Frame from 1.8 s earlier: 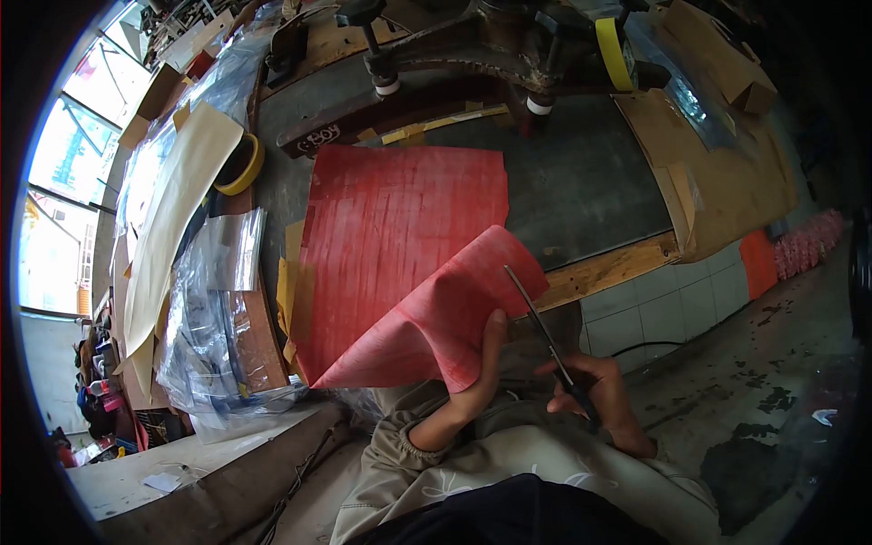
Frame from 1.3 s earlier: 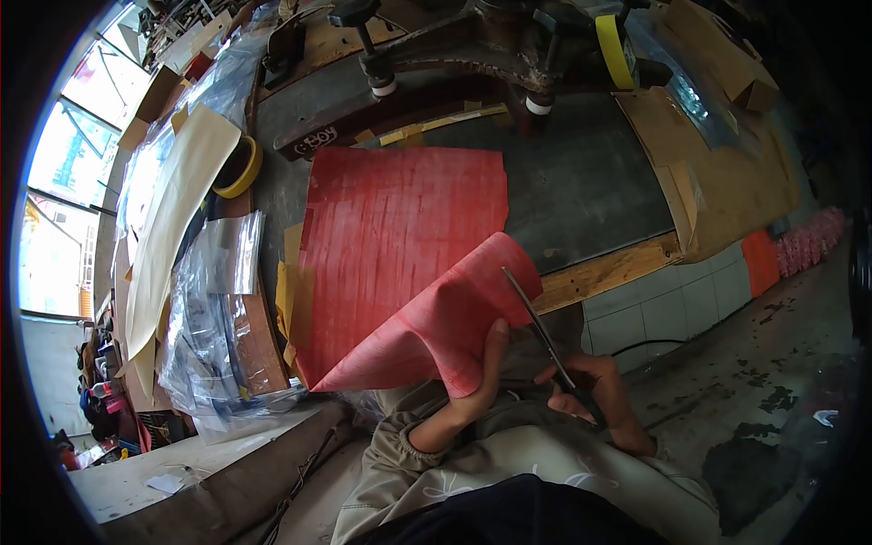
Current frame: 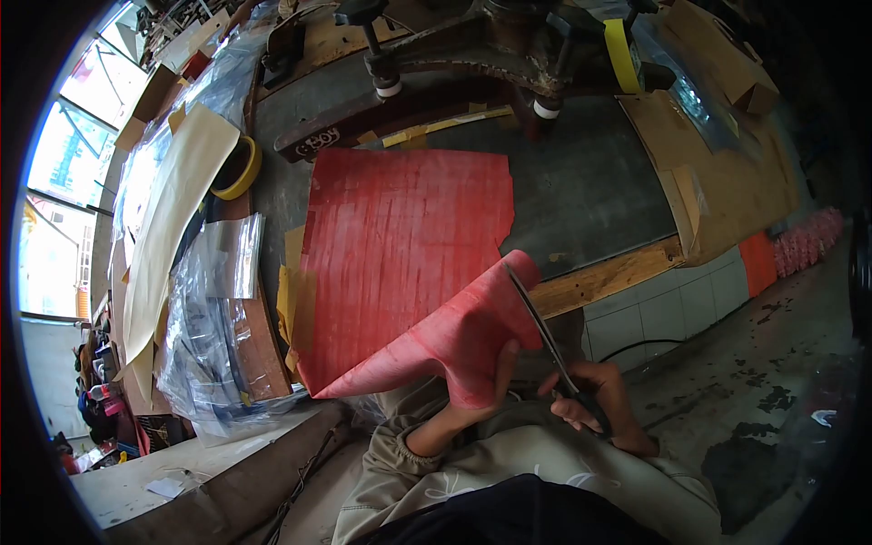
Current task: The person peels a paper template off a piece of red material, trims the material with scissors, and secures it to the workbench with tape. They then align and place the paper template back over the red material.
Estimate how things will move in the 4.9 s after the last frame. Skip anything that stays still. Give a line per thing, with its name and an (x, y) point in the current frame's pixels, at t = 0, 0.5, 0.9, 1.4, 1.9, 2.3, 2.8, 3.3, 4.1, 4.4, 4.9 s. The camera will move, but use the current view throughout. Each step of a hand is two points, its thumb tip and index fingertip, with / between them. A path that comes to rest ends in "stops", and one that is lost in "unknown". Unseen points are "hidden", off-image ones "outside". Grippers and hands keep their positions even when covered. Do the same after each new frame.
large red sheet: (407, 270) (408, 271) (398, 274) (377, 266) (374, 267) (377, 268) (380, 268) (380, 266) (378, 276) (374, 274) (360, 265)
black-handled scissors: (561, 365) (556, 369) (556, 371) (523, 388) (502, 391) (503, 387) (505, 389) (513, 391) (563, 286) (550, 280) (640, 199)
narrow red strip: hidden hidden hidden hidden hidden hidden hidden hidden hidden (483, 317) (576, 230)
left hand: (513, 345)/(525, 328) (512, 343)/(529, 336) (464, 356)/(455, 307) (359, 336)/(330, 280) (362, 338)/(325, 278) (364, 336)/(331, 282) (366, 337)/(336, 288) (367, 339)/(352, 298) (422, 367)/(413, 332) (385, 358)/(395, 322) (346, 356)/(350, 306)
right hand: (545, 409)/(546, 396) (540, 414)/(543, 402) (557, 427)/(550, 412) (560, 431)/(537, 425) (520, 444)/(505, 424) (519, 439)/(509, 420) (518, 442)/(512, 422) (528, 437)/(518, 421) (467, 347)/(500, 303) (472, 319)/(503, 288) (585, 230)/(610, 199)

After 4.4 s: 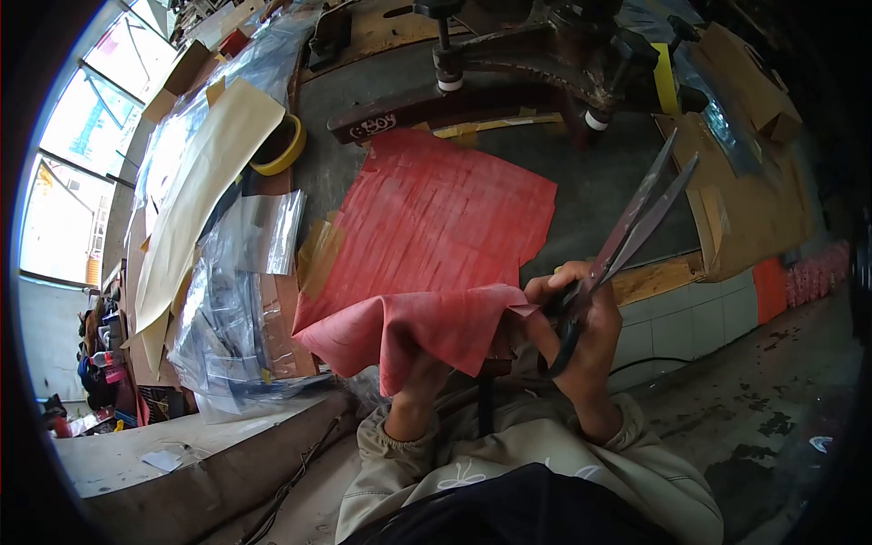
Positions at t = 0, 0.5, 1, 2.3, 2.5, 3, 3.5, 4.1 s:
large red sheet: (426, 259) (412, 248) (416, 249) (380, 386) (397, 384) (551, 315) (524, 290) (472, 232)
black-handled scissors: (597, 277) (675, 212) (748, 190) (743, 199) stops
narrow red strip: (525, 309) (613, 236) (689, 235) stops
left hand: (427, 343)/(438, 309) (387, 338)/(398, 288) (387, 340)/(400, 288) (312, 437)/(318, 365) (320, 457)/(337, 387) (381, 385)/(395, 350) (337, 303)/(305, 248) (294, 245)/(291, 219)
right hand: (520, 309)/(552, 282) (624, 236)/(648, 210) (732, 204)/(751, 199) (511, 259)/(516, 232) (541, 239)/(550, 222) (718, 238)/(719, 231) (697, 218)/(697, 214) (639, 172)/(645, 177)

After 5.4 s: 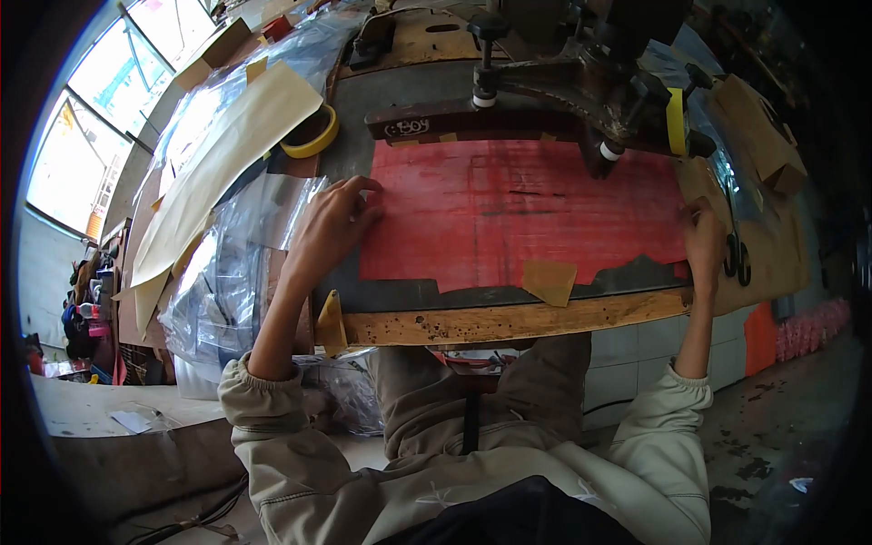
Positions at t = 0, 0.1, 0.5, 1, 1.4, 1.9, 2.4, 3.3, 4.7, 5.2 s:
large red sheet: (525, 211) (525, 211) (537, 215) (538, 216) (536, 217) (544, 217) (546, 210) stops
narrow red strip: (680, 268) (680, 268) (680, 268) (680, 268) (680, 268) (680, 268) (680, 268) (739, 259) (693, 165) (694, 163)
left hand: (377, 209)/(375, 189) (378, 211)/(377, 189) (388, 216)/(390, 191) (389, 216)/(387, 202) (391, 220)/(387, 201) (384, 226)/(384, 202) outside/(642, 537) (617, 377)/(614, 343) (686, 229)/(686, 202) (688, 231)/(688, 193)
right hand: (686, 206)/(692, 211) (686, 206)/(692, 211) (696, 209)/(699, 213) (695, 209)/(697, 212) (692, 208)/(696, 211) (716, 220)/(718, 222) (691, 280)/(701, 266) (740, 261)/(736, 263) (704, 169)/(704, 166) (702, 165)/(705, 165)

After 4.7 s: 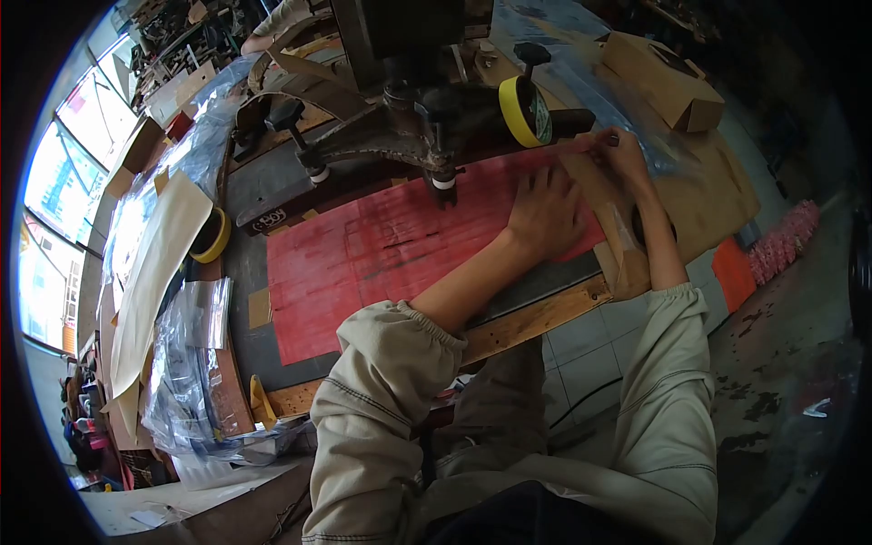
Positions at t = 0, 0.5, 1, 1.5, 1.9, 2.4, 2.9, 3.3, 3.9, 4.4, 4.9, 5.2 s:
left hand: (577, 217)/(570, 188) (581, 218)/(573, 177) (581, 217)/(571, 177) (581, 218)/(570, 179) (581, 218)/(571, 180) (581, 217)/(571, 176) (583, 216)/(574, 179) (565, 250)/(563, 200) (384, 449)/(396, 431) (417, 448)/(427, 441) (407, 442)/(418, 437) (415, 442)/(422, 437)
right hand: (593, 142)/(594, 139) (590, 139)/(594, 137) (590, 139)/(596, 133) (590, 138)/(595, 132) (590, 137)/(592, 133) (592, 135)/(591, 131) (600, 135)/(596, 131) (606, 140)/(601, 136) (663, 188)/(647, 178) (615, 281)/(609, 271) (599, 281)/(592, 274) (593, 283)/(585, 274)

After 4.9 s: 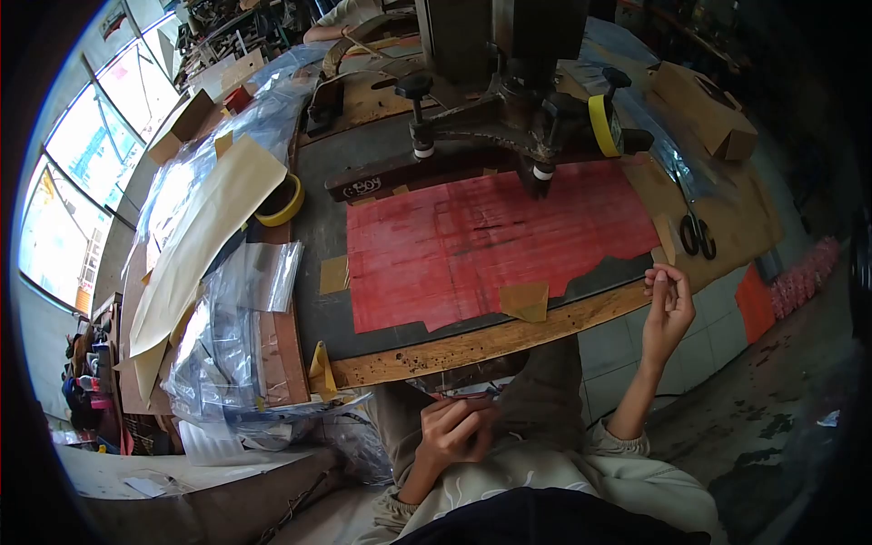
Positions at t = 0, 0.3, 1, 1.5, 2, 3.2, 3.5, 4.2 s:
piece of brown tape: (320, 371) (320, 371) (320, 371) (398, 376) (581, 362) (575, 386) (577, 392) (640, 298)
left hand: (477, 418)/(493, 412) (485, 420)/(496, 412) (378, 400)/(363, 396) (398, 397)/(383, 405) (573, 380)/(566, 358) (561, 397)/(571, 404) (566, 400)/(583, 409) (609, 332)/(619, 326)
right hand: (662, 272)/(655, 267) (657, 274)/(649, 267) (624, 278)/(617, 272) (531, 351)/(523, 340) (588, 365)/(588, 309) (580, 384)/(570, 346) (589, 399)/(570, 366) (646, 301)/(651, 283)

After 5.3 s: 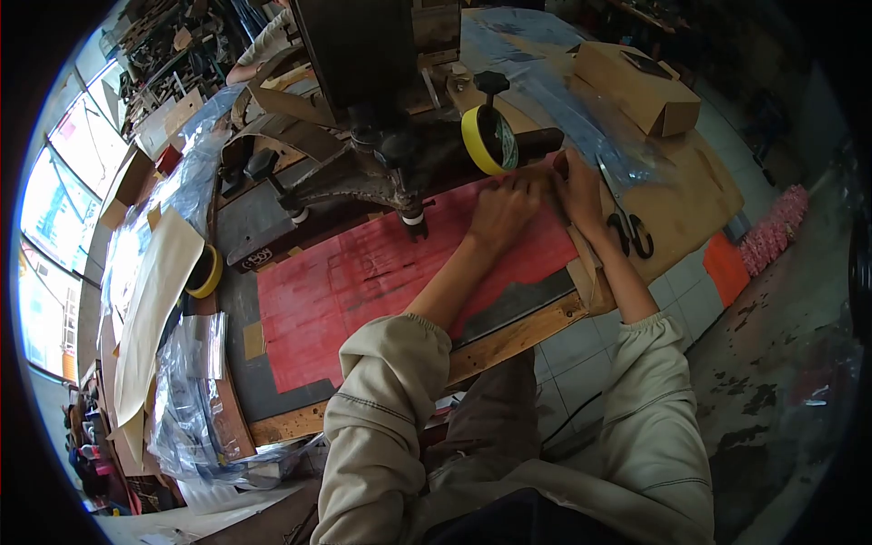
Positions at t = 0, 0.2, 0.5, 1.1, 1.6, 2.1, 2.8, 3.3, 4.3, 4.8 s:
left hand: (522, 195)/(525, 188) (523, 195)/(527, 187) (522, 196)/(526, 184) (527, 197)/(530, 183) (526, 199)/(522, 189) (527, 201)/(523, 196) (529, 204)/(525, 190) (533, 211)/(528, 190) (440, 396)/(408, 314) (370, 416)/(336, 356)
right hand: (557, 172)/(560, 163) (558, 172)/(563, 166) (558, 170)/(563, 167) (557, 166)/(566, 166) (556, 168)/(562, 164) (559, 166)/(554, 159) (561, 184)/(565, 180) (567, 185)/(566, 182) (576, 195)/(545, 183) (445, 325)/(451, 274)

